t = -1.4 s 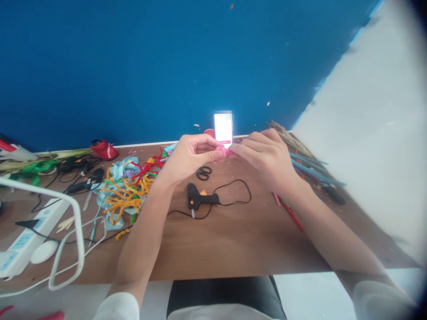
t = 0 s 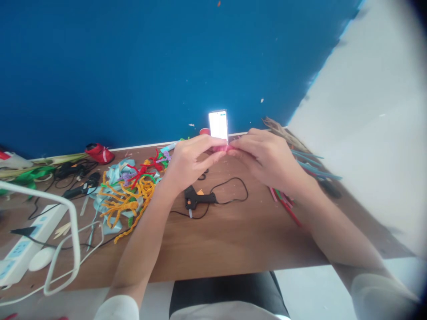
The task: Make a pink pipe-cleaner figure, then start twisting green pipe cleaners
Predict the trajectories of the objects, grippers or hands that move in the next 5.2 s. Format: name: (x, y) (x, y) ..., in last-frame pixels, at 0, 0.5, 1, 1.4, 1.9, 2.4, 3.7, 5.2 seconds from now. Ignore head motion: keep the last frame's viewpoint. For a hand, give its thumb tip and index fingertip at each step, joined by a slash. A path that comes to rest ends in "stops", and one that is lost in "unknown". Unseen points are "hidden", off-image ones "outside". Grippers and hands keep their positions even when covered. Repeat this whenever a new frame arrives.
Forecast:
right hand: (230, 150)/(229, 153) (231, 152)/(231, 151) (234, 149)/(236, 154) stops

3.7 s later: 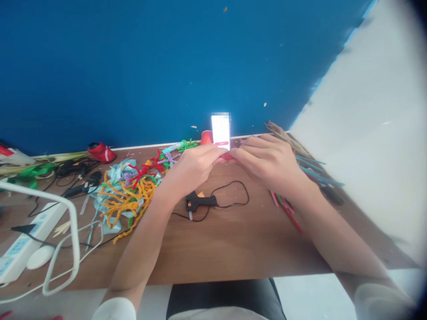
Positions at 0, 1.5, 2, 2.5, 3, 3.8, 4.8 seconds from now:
left hand: (221, 159)/(229, 154) (227, 162)/(226, 146) (225, 162)/(227, 158) (223, 156)/(229, 149) (226, 160)/(227, 154) (222, 157)/(223, 146) (224, 158)/(221, 148)
right hand: (236, 154)/(236, 160) (237, 153)/(239, 159) (237, 154)/(238, 160) (233, 153)/(235, 155) (229, 158)/(231, 159) (232, 158)/(228, 150) (231, 163)/(228, 155)

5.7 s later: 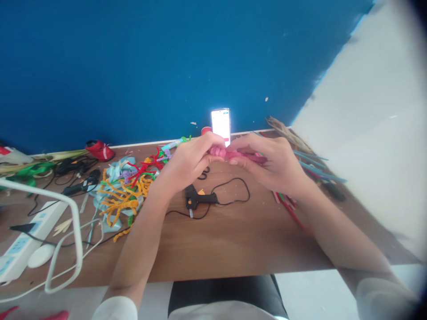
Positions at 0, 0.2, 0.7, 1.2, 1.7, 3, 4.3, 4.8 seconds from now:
pink pipe-cleaner figure: (230, 155) (230, 154) (230, 155) (230, 155) (228, 156) (226, 160) (213, 167) (212, 165)
left hand: (219, 156)/(223, 148) (219, 156)/(224, 148) (216, 155)/(223, 148) (212, 155)/(222, 150) (212, 155)/(222, 149) (212, 159)/(217, 157) (226, 148)/(226, 147) (223, 151)/(224, 151)
right hand: (231, 159)/(228, 155) (232, 159)/(229, 155) (231, 160)/(229, 156) (232, 160)/(229, 159) (231, 160)/(228, 155) (258, 125)/(261, 139) (238, 148)/(234, 144) (235, 152)/(230, 148)

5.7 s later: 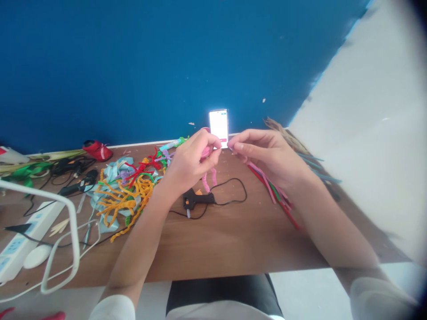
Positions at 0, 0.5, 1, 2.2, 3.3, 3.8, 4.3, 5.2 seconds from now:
pink pipe-cleaner figure: (208, 161) (214, 154) (220, 146) (223, 141) (228, 136) (243, 139) (231, 154) (238, 139)
left hand: (214, 151)/(218, 151) (210, 148)/(212, 139) (228, 153)/(218, 138) (217, 146)/(215, 151) (225, 148)/(213, 153) (228, 171)/(208, 165) (225, 176)/(205, 168) (211, 145)/(213, 146)
right hand: (233, 147)/(229, 147) (225, 145)/(221, 155) (223, 150)/(224, 166) (226, 146)/(232, 163) (224, 143)/(226, 152) (224, 160)/(233, 157) (227, 168)/(227, 166) (227, 149)/(231, 149)

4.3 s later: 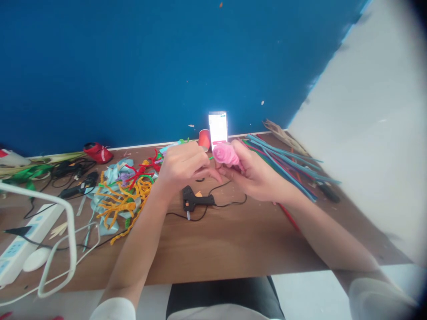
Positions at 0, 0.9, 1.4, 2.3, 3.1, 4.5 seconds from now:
pink pipe-cleaner figure: (228, 156) (235, 141) (235, 139) (246, 146) (224, 148) (216, 146)
pink pipe cleaner: hidden hidden hidden (253, 165) (214, 139) (218, 146)
left hand: (222, 178)/(203, 170) (209, 147)/(211, 148) (219, 146)/(207, 160) (218, 150)/(208, 156) unknown
right hand: (225, 170)/(225, 168) (225, 151)/(228, 152) (228, 146)/(229, 152) (249, 149)/(254, 150) (231, 151)/(227, 145) (229, 148)/(233, 151)

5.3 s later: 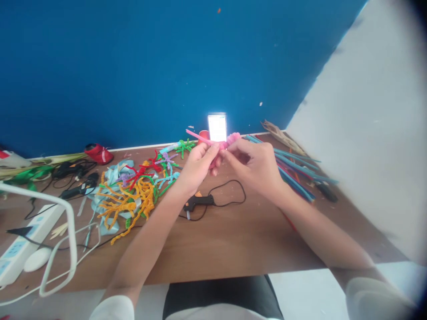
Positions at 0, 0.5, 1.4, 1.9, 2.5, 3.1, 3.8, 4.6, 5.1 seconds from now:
pink pipe-cleaner figure: (224, 146) (211, 142) (224, 151) (221, 145) (222, 141) (219, 144) (209, 141) (211, 139) (221, 145)
pink pipe cleaner: (217, 145) (213, 145) (225, 156) (223, 152) (230, 148) (226, 157) (220, 170) (239, 165) (241, 168)
left hand: (223, 144)/(222, 155) (209, 134)/(207, 148) (224, 148)/(224, 162) (221, 158)/(222, 157) (220, 146)/(219, 158) (224, 148)/(220, 152) (212, 136)/(210, 152) (219, 143)/(212, 140) (224, 149)/(217, 151)
right hand: (223, 152)/(227, 161) (226, 152)/(226, 158) (226, 161)/(221, 159) (219, 155)/(225, 161) (223, 154)/(220, 155) (222, 160)/(222, 150) (222, 152)/(232, 163) (220, 155)/(221, 158) (221, 152)/(219, 159)

